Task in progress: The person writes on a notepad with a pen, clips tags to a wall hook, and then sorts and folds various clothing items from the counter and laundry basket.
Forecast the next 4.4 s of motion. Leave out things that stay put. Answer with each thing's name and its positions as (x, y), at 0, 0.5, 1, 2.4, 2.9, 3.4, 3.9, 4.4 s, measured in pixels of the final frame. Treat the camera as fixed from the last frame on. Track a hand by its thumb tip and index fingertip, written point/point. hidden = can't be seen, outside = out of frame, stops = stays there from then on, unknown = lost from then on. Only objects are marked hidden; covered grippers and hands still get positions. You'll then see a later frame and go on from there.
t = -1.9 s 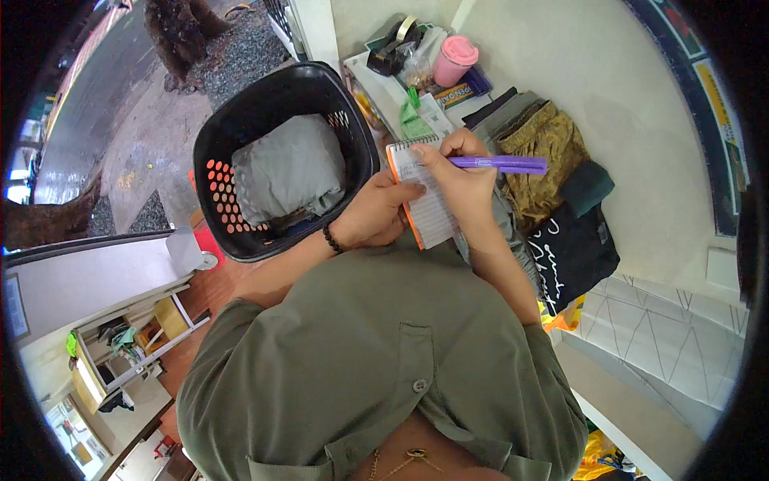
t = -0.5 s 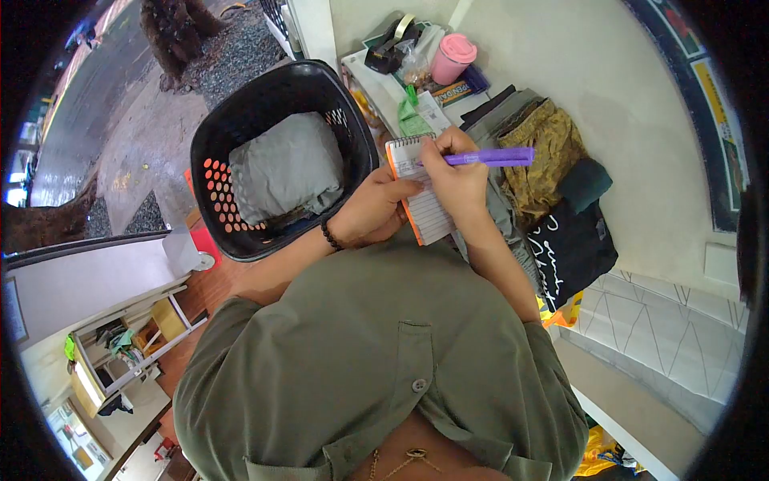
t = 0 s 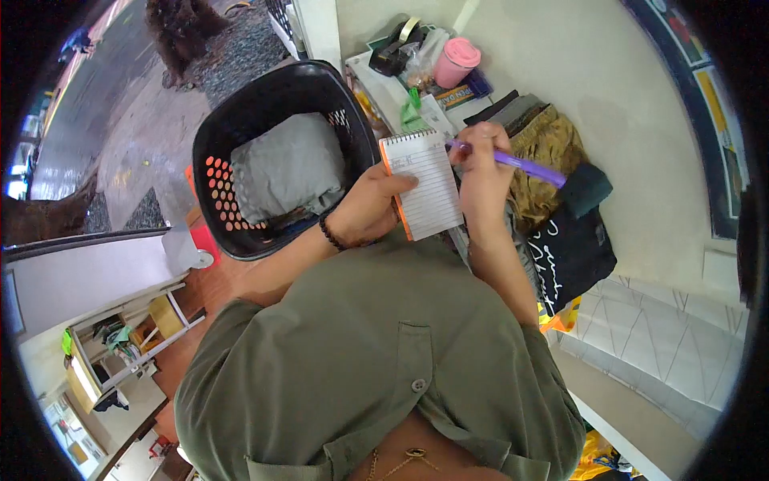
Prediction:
small spiral notepad: (422, 185) (405, 169) (390, 180) (304, 196) stops
purple pen: (511, 161) (613, 393) (454, 143) (393, 55) (328, 125) (270, 143) (295, 190) (276, 145)
clipped bundle of green tags: (419, 114) (419, 114) (419, 114) (378, 103) (286, 119) (253, 162) (237, 150) (253, 151)
left hand: (416, 178)/(431, 161) (395, 163)/(409, 149) (381, 177)/(396, 161) (320, 144)/(296, 106) (277, 111)/(302, 97) (216, 142)/(248, 104) (237, 121)/(255, 106) (247, 121)/(269, 111)
right hand: (475, 125)/(466, 146) (502, 466)/outside (405, 107)/(403, 132) (391, 75)/(399, 80) (326, 145)/(325, 117) (287, 133)/(273, 125) (298, 181)/(274, 163) (288, 142)/(273, 131)

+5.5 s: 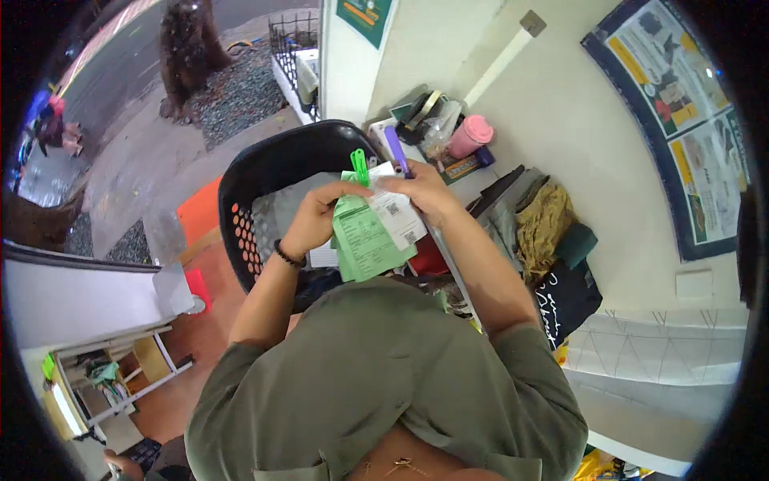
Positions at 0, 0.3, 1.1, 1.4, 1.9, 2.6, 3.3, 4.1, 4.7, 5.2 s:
small spiral notepad: (323, 254) (323, 254) (325, 240) (325, 240) (325, 239) (329, 240) (450, 181) (467, 191) (467, 191) hidden
purple pen: (398, 152) (447, 95) (530, 34) (532, 36) (526, 27) (539, 67) (491, 169) (464, 161) (511, 187) hidden
clipped bundle of green tags: (374, 222) (405, 146) (497, 43) (493, 44) (494, 40) (507, 49) (516, 61) stops
left hand: (359, 209)/(366, 186) (357, 189)/(338, 147) (325, 233)/(304, 215) (325, 234)/(305, 218) (324, 234)/(305, 220) (326, 228)/(320, 226) (443, 169)/(441, 152) (380, 227)/(381, 200) (484, 262)/(505, 248) (515, 250)/(533, 246)
right hand: (378, 183)/(380, 176) (426, 113)/(430, 112) (517, 36)/(524, 35) (515, 36)/(522, 37) (511, 28)/(520, 38) (522, 58)/(524, 65) (491, 163)/(484, 162) (445, 155)/(442, 159) (569, 290)/(576, 283) (567, 260)/(570, 250)

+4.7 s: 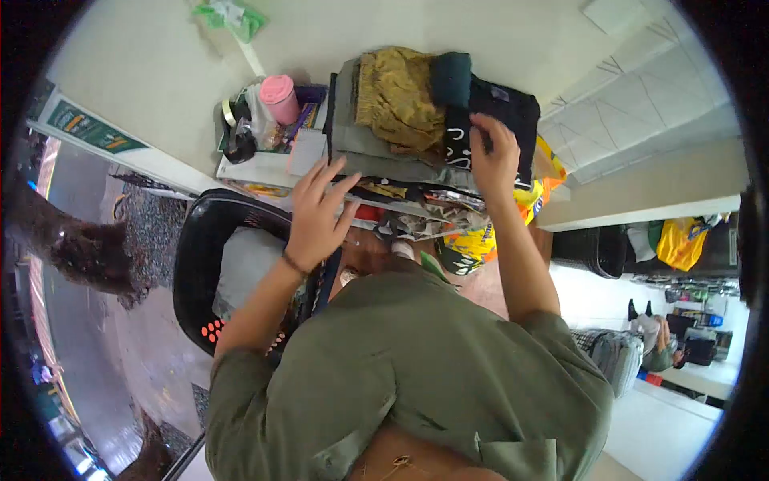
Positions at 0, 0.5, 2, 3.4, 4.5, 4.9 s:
black T-shirt with white script: (499, 120) (499, 120) (499, 120) (494, 99) (498, 84) (512, 86)
folded grey trousers: (361, 147) (361, 147) (368, 163) (432, 101) (445, 84) (457, 72)
dark teal rolled socks: (451, 79) (450, 82) (530, 106) stops
left hand: (352, 204)/(354, 176) (391, 148)/(406, 126) (412, 136)/(407, 123) (512, 128)/(501, 104) (489, 126)/(493, 83) (512, 122)/(532, 82)
right hand: (474, 132)/(474, 120) (454, 102)/(451, 89) (529, 173)/(520, 166) (503, 170)/(504, 160) (509, 156)/(521, 124) (533, 125)/(532, 110)

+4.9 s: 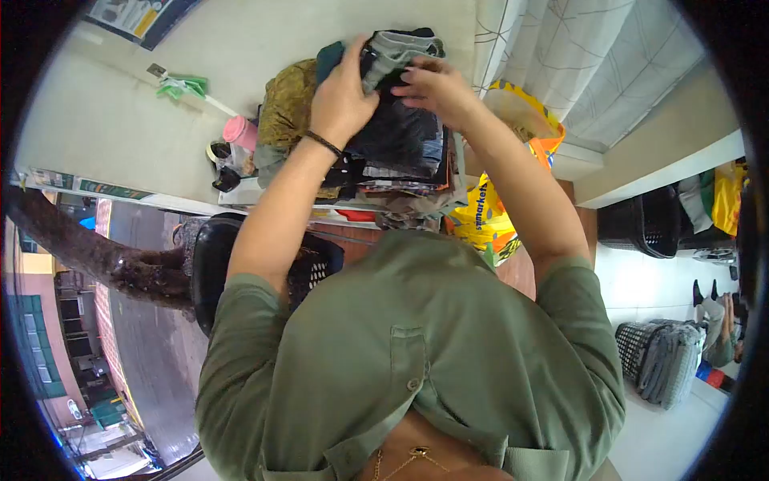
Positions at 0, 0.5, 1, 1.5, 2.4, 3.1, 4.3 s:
black T-shirt with white script: (375, 48) (376, 62) (362, 53) (387, 55) (383, 73) (384, 48) (373, 79)
folded grey trousers: (394, 54) (409, 72) (392, 51) (404, 78) (419, 90) (408, 64) (432, 86)
left hand: (375, 86)/(362, 35) (397, 110)/(389, 50) (355, 98)/(359, 39) (384, 114)/(372, 56) (394, 129)/(398, 71) (373, 104)/(383, 51) (401, 124)/(432, 87)
right hand: (407, 77)/(417, 61) (411, 103)/(409, 94) (429, 145)/(442, 152) (413, 117)/(412, 113) (431, 151)/(430, 140) (409, 164)/(412, 154) (433, 139)/(437, 130)

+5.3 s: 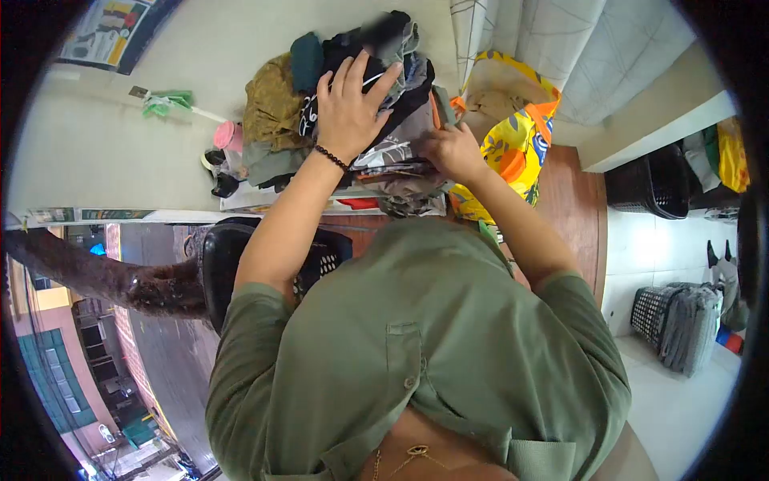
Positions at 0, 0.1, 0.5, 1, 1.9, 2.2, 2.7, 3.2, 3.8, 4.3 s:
black T-shirt with white script: (348, 54) (356, 55) (352, 77) (353, 71) (351, 73) (350, 73) (352, 76) (355, 78) (328, 89) (328, 89)
folded grey trousers: (406, 54) (280, 164) (352, 118) (350, 115) (347, 122) (346, 119) (350, 122) (346, 127) (254, 171) (269, 155)
left hand: (388, 111)/(397, 66) (390, 109)/(400, 65) (416, 162)/(416, 152) (393, 130)/(394, 128) (404, 139)/(397, 128) (401, 138)/(394, 127) (404, 144)/(397, 130) (409, 159)/(405, 135) (380, 211)/(380, 189) (277, 215)/(274, 203)
right hand: (429, 152)/(424, 148) (420, 131)/(414, 127) (409, 120)/(402, 115) (441, 141)/(436, 133) (428, 137)/(425, 129) (432, 153)/(430, 144) (429, 139)/(422, 132) (429, 144)/(425, 140) (333, 178)/(314, 172) (290, 121)/(295, 106)

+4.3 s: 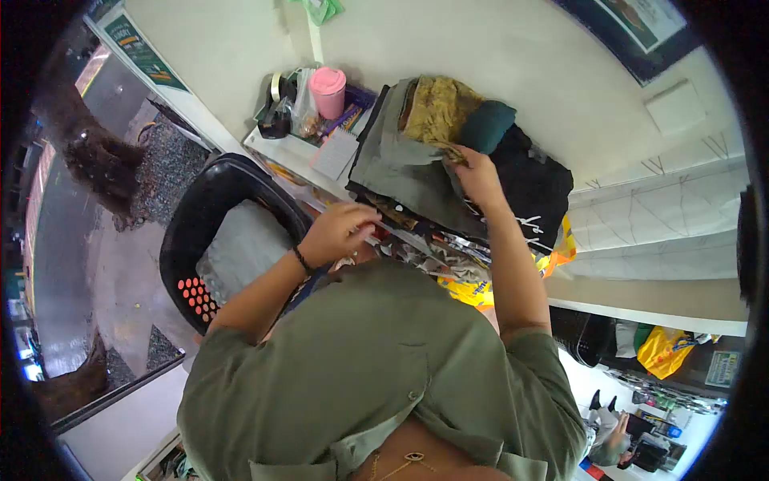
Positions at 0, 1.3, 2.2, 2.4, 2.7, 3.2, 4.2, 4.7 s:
folded grey trousers: (402, 168) (425, 163) (457, 127) (444, 122) (431, 125) (503, 125) (438, 119) (452, 113)
mustard patterned garment: (439, 112) (454, 124) (448, 105) (446, 100) (443, 93) (449, 95) (458, 98) (455, 97)
folded plain black garment: (367, 162) (367, 162) (367, 162) (369, 161) (373, 115) (437, 115) (381, 114) (390, 107)
black polka-dot garment: hidden (417, 221) (417, 221) (417, 221) (417, 221) (387, 166) (389, 173) (396, 142)
left hand: (370, 231)/(376, 217) (379, 147)/(391, 139) (354, 168)/(364, 139) (368, 149)/(362, 128) (418, 103)/(421, 89) (399, 154)/(374, 155) (361, 162)/(370, 154) (372, 185)/(376, 171)
right hand: (448, 161)/(453, 147) (476, 139)/(467, 136) (476, 119)/(478, 122) (464, 126)/(474, 122) (405, 145)/(435, 115) (478, 124)/(497, 114) (433, 152)/(458, 107) (431, 143)/(465, 109)

